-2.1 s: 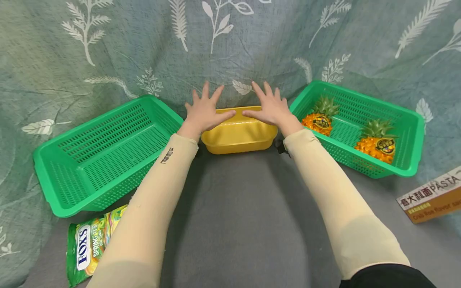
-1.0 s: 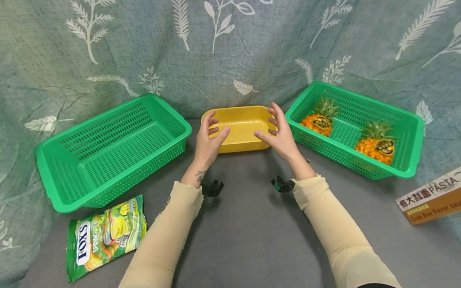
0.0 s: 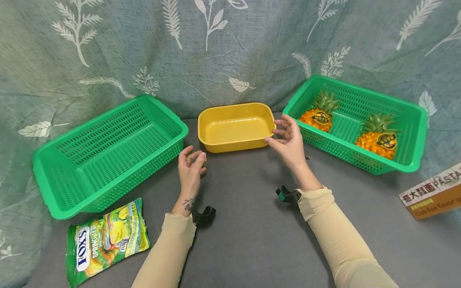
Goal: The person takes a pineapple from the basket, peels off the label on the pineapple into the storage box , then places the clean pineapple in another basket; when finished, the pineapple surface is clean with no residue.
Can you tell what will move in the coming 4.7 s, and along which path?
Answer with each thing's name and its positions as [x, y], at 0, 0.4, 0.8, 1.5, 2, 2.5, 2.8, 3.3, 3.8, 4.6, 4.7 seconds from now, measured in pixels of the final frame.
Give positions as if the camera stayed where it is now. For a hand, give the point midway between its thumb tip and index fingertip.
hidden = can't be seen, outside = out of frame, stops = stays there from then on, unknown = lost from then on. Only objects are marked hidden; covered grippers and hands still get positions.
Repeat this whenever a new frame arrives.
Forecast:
black and gold oval label with white back: [387, 141] [387, 141] [387, 141] [387, 141] hidden hidden hidden hidden hidden [387, 131] [388, 128]
left hand: [191, 148] [173, 151] [164, 153] [165, 155] stops
right hand: [264, 126] [272, 124] [277, 121] [329, 107] [373, 110] [372, 123] [368, 129] [364, 132] unknown

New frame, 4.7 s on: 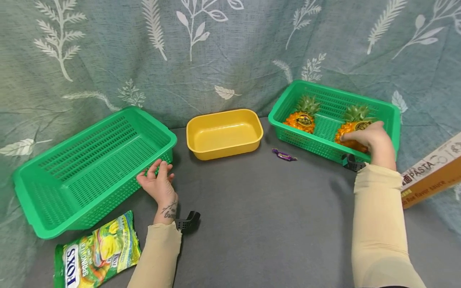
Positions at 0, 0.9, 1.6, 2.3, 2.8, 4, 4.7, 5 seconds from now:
small orange pineapple: [353, 130] [268, 125] [235, 179] [235, 180] [234, 181] [231, 170] stops
black and gold oval label with white back: [364, 126] [281, 121] [245, 171] [242, 172] [241, 171] [237, 159] stops
left hand: [150, 165] [149, 165] [149, 165] [158, 163] [192, 174] [193, 169] stops
right hand: [349, 128] [265, 128] [237, 177] [233, 175] [234, 174] [235, 163] [235, 160] [235, 149]

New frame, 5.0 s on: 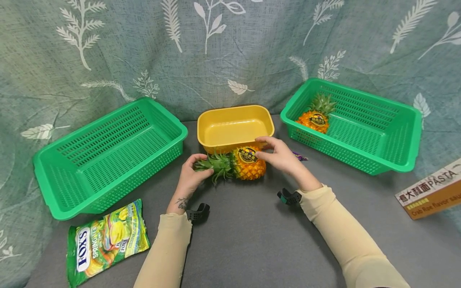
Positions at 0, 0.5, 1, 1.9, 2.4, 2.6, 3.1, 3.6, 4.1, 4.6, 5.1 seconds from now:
black and gold oval label with white back: [248, 154] [247, 155] [247, 156] [247, 157] [255, 162] [262, 162] [259, 121] [262, 129] [255, 138] stops
right hand: [246, 146] [233, 145] [234, 148] [240, 153] [251, 163] [259, 162] [255, 126] [249, 132] [254, 121] [289, 138] [310, 141]

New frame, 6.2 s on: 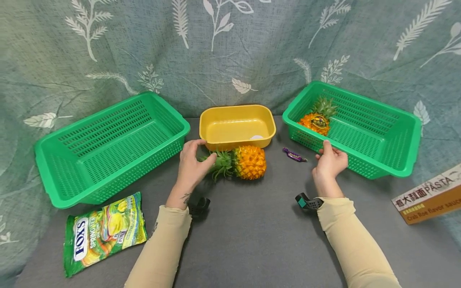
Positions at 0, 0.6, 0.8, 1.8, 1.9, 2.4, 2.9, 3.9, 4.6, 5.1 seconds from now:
small orange pineapple: [242, 163] [242, 163] [241, 164] [232, 180] [230, 182] [224, 185] [217, 187] stops
left hand: [205, 149] [253, 149] [252, 153] [233, 186] [230, 189] [220, 193] [216, 194] [209, 182] [207, 182] [205, 184]

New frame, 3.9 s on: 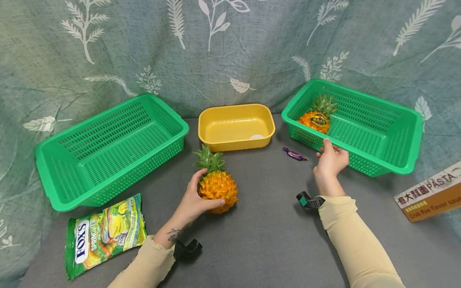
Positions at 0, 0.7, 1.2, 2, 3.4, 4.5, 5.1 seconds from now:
small orange pineapple: [216, 186] [216, 186] [216, 187] [195, 165] [151, 136] stops
left hand: [208, 183] [206, 183] [204, 184] [181, 168] [141, 118] [176, 128] [179, 145]

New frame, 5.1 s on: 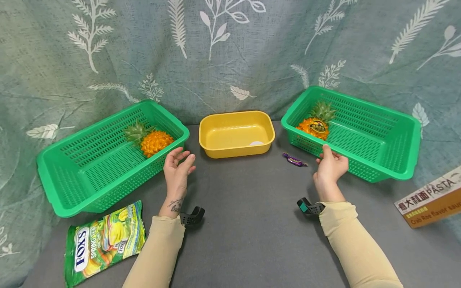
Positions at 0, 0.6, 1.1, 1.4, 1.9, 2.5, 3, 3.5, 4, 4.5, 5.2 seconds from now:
small orange pineapple: [316, 126] [316, 126] [316, 126] [316, 126] [316, 126] [316, 126] [314, 124] [314, 124] [313, 123] [316, 122] [312, 107]
left hand: [180, 151] [172, 153] [165, 152] [161, 152] stops
right hand: [317, 147] [317, 147] [317, 147] [317, 147] [285, 143] [310, 110] [308, 124] [305, 122] [302, 122] [304, 119] [301, 103]

